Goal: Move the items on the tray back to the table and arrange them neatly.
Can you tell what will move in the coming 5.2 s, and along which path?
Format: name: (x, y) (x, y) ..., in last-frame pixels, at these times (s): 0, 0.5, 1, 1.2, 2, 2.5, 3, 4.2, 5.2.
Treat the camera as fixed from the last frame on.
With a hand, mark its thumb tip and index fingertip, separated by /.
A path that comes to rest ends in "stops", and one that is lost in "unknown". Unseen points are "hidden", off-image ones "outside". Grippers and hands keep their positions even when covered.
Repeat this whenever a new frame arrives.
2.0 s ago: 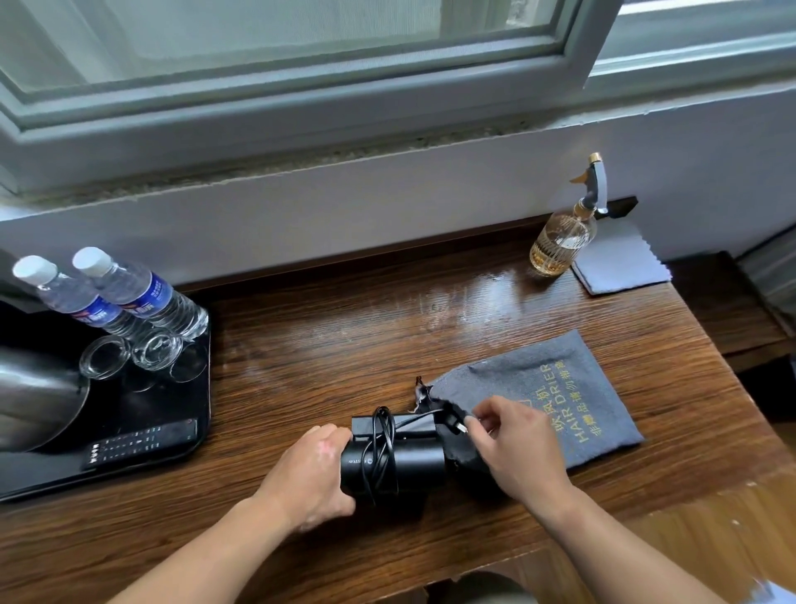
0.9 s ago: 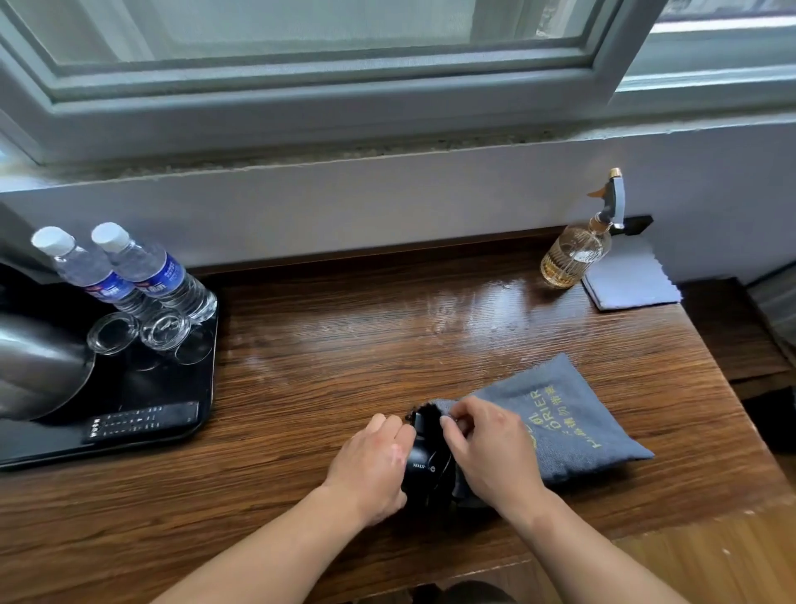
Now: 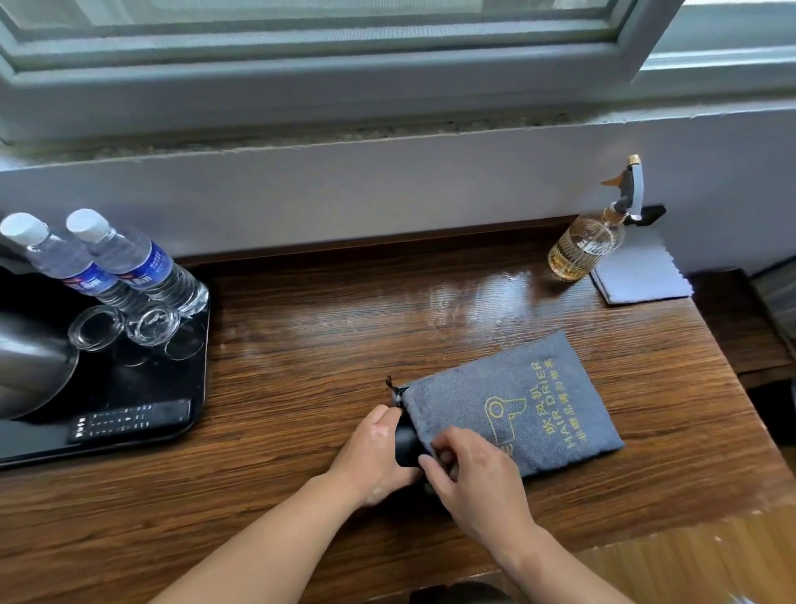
black hair dryer: (408, 443) (404, 441) (438, 460) (449, 459) (446, 439) (437, 433) (437, 430) hidden hidden
gray drawstring hair dryer bag: (515, 408) (511, 412) (441, 356) (424, 355) (397, 346) (394, 340) (395, 341) (395, 341) (402, 343)
left hand: (427, 466)/(408, 424) (399, 399)/(423, 377) (372, 435)/(381, 427) (372, 450)/(382, 441) (363, 449)/(377, 450) (391, 462)/(380, 432) (373, 449)/(379, 441) (327, 449)/(328, 449) (288, 443)/(290, 448)
right hand: (420, 461)/(434, 454) (466, 482)/(498, 460) (459, 406)/(468, 372) (456, 422)/(465, 383) (433, 452)/(456, 401) (438, 453)/(449, 428) (434, 442)/(460, 414) (463, 431)/(464, 423) (504, 434)/(510, 434)

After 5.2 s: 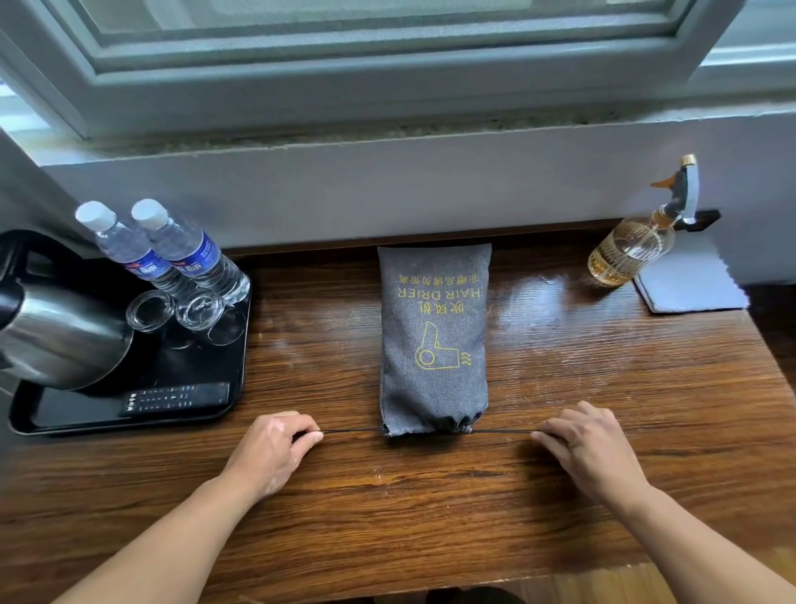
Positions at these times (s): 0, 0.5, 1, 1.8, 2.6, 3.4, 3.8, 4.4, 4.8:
gray drawstring hair dryer bag: (434, 341) (434, 341) (434, 340) (436, 344) (436, 345) (436, 339) (443, 348) (442, 379) (407, 413)
left hand: (319, 431)/(321, 436) (388, 447)/(385, 430) (371, 424)/(365, 431) (331, 421)/(332, 428) (307, 417)/(306, 425) (451, 432)/(435, 379) (373, 409)/(379, 369) (372, 392)/(368, 344) (360, 377)/(359, 372)
right hand: (535, 439)/(542, 440) (463, 440)/(472, 428) (480, 436)/(485, 438) (511, 430)/(524, 435) (524, 433)/(538, 439) (459, 339)/(455, 320) (461, 379)/(474, 377) (446, 344)/(443, 327) (444, 400)/(431, 366)

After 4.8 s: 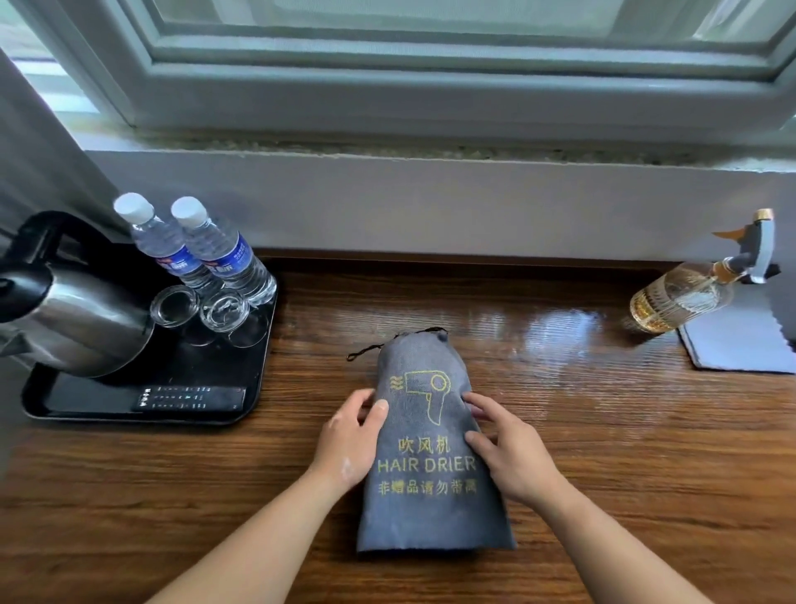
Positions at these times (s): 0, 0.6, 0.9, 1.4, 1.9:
gray drawstring hair dryer bag: (428, 446) (338, 391) (319, 359) stops
left hand: (382, 401)/(380, 393) (294, 359)/(308, 353) (274, 320)/(294, 322) (256, 408)/(251, 392) (244, 433)/(242, 421)
right hand: (468, 436)/(457, 398) (381, 379)/(375, 344) (363, 348)/(357, 316) (361, 401)/(378, 380) (386, 443)/(390, 430)

